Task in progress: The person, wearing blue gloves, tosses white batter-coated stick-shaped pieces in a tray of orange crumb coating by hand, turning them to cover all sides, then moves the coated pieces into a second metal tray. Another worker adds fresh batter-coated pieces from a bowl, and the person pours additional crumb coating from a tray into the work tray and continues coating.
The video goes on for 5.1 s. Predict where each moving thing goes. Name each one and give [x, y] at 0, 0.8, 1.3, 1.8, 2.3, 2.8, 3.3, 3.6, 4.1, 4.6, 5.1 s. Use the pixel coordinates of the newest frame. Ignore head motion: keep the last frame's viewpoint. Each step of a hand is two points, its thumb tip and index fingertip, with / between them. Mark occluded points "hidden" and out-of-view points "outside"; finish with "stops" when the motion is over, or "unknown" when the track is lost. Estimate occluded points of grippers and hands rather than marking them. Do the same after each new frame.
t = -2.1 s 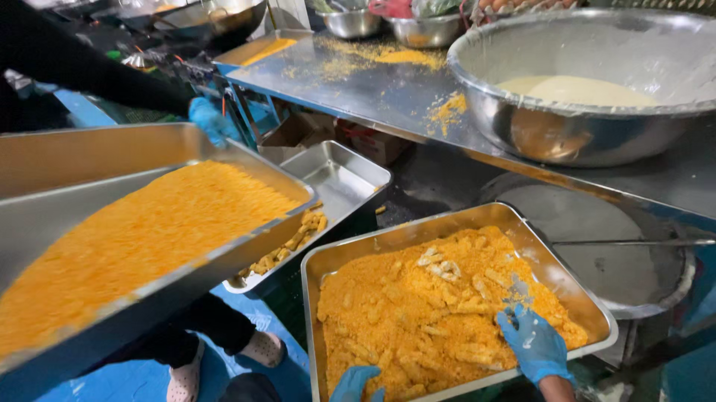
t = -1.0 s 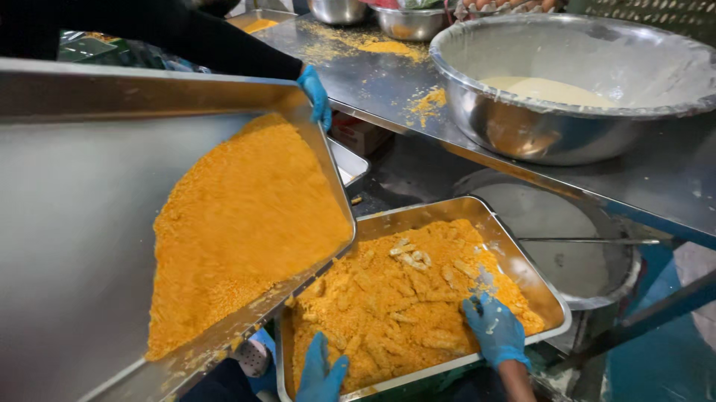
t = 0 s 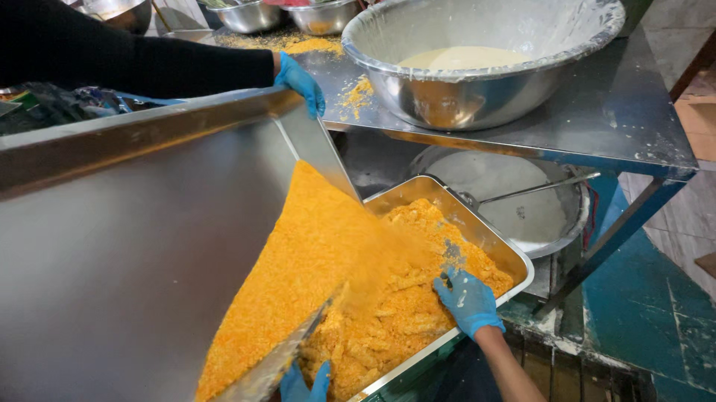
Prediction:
left hand: [331, 361]/[299, 338] [320, 356]/[284, 334] [316, 361]/[278, 335] [310, 367]/[278, 343] [307, 361]/[277, 338] [330, 330]/[306, 308] [349, 336]/[338, 343] [341, 371]/[342, 340] [357, 318]/[339, 285] [323, 287]/[303, 272] [369, 275]/[352, 245]
right hand: [436, 282]/[445, 276] [435, 280]/[445, 276] [437, 280]/[447, 277] [436, 280]/[445, 277] [430, 260]/[438, 252] [388, 252]/[389, 237] [371, 308]/[370, 279] [391, 257]/[394, 231] [369, 322]/[352, 283] [419, 242]/[431, 218] [357, 241]/[355, 221]

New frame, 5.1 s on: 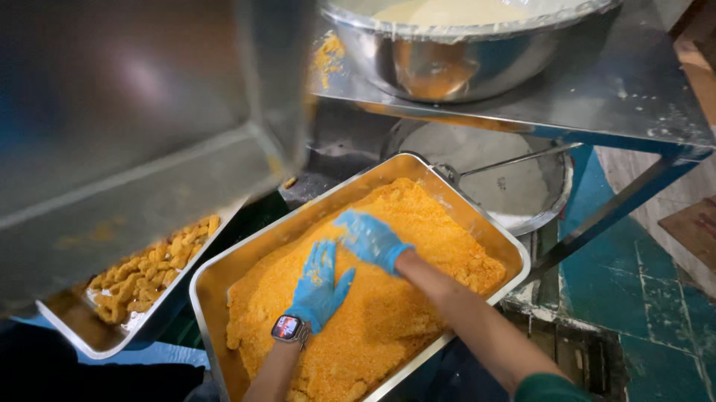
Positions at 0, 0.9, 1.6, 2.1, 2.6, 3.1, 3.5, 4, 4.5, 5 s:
stick-shaped pieces in orange crumbs: [375, 290] [353, 271] [359, 250] [368, 230] [369, 269] [379, 282] [379, 277] [368, 260] [386, 273] [386, 273]
left hand: [350, 273]/[329, 240] [286, 268]/[292, 279] [333, 241]/[347, 247] [349, 230]/[355, 219] [274, 289]/[269, 297] [315, 305]/[316, 319] [330, 297]/[339, 309] [329, 277]/[344, 278] [284, 275]/[290, 271] [282, 316]/[279, 313]
right hand: [334, 238]/[330, 214] [399, 216]/[390, 227] [382, 221]/[374, 222] [381, 208]/[389, 210] [426, 230]/[430, 241] [415, 252]/[411, 264] [411, 262]/[401, 274] [374, 231]/[361, 231] [419, 224]/[427, 218] [444, 273]/[451, 280]

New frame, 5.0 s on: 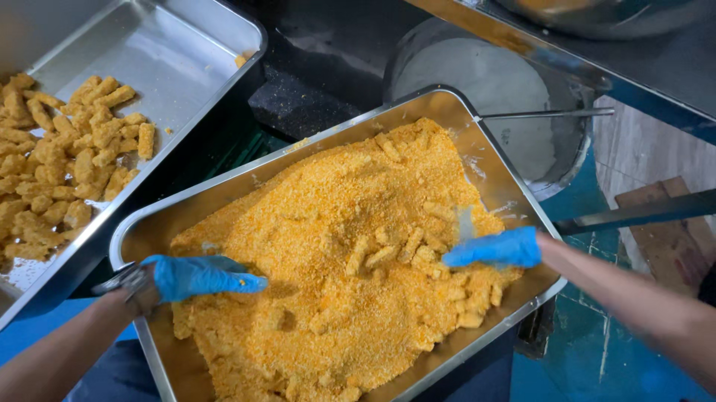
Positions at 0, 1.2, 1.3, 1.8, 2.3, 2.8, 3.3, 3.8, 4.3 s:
stick-shaped pieces in orange crumbs: [392, 255] [369, 238] [377, 238] [382, 268] [379, 280] [382, 255] [383, 268] [366, 297] [372, 267]
left hand: [252, 286]/[245, 270] [335, 268]/[337, 257] [329, 265]/[321, 242] [256, 382]/[238, 349] [380, 367]/[343, 316] [386, 306]/[381, 284] [384, 354]/[359, 315] [373, 332]/[366, 302] [261, 266]/[249, 255]
right hand: [453, 257]/[449, 256] [386, 246]/[377, 216] [393, 239]/[382, 216] [443, 270]/[447, 256] [414, 252]/[371, 276] [411, 250]/[389, 242] [403, 313]/[428, 320] [383, 321]/[380, 309] [373, 331]/[397, 321]

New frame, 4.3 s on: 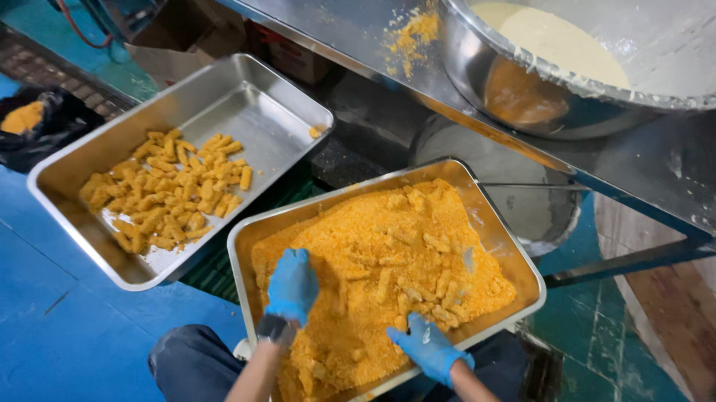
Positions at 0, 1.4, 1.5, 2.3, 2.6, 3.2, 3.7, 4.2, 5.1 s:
stick-shaped pieces in orange crumbs: [392, 285] [394, 240] [394, 238] [389, 230] [409, 223] [406, 237] [401, 250] [380, 254] [395, 250]
left hand: [313, 271]/[306, 262] [331, 211]/[332, 212] [338, 209]/[339, 214] [370, 209]/[349, 208] [383, 215]/[371, 202] [376, 233]/[378, 228] [381, 242]/[382, 235] [361, 248]/[356, 233] [345, 223]/[327, 213]
right hand: [390, 332]/[408, 330] [437, 190]/[435, 190] [435, 191]/[425, 194] [415, 211]/[425, 203] [439, 203]/[436, 210] [445, 220]/[439, 209] [431, 242]/[429, 236] [391, 262]/[382, 247] [433, 218]/[435, 214]

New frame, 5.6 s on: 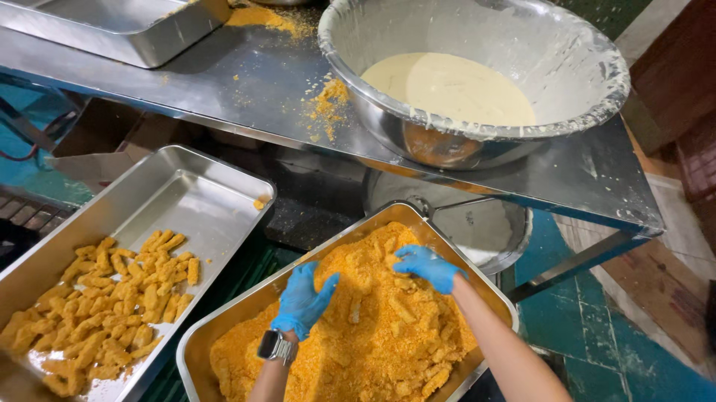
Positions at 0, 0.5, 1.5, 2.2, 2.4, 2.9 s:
stick-shaped pieces in orange crumbs: [369, 301] [370, 295] [368, 311] [371, 285] [374, 287] [381, 303]
left hand: [338, 279]/[317, 264] [366, 299]/[366, 294] [328, 285]/[324, 290] [351, 280]/[355, 274] [357, 286]/[360, 276] [354, 302]/[358, 294]
right hand: [395, 266]/[395, 259] [379, 296]/[374, 279] [412, 276]/[403, 283] [389, 270]/[393, 256] [390, 270]/[388, 272] [428, 254]/[425, 265]

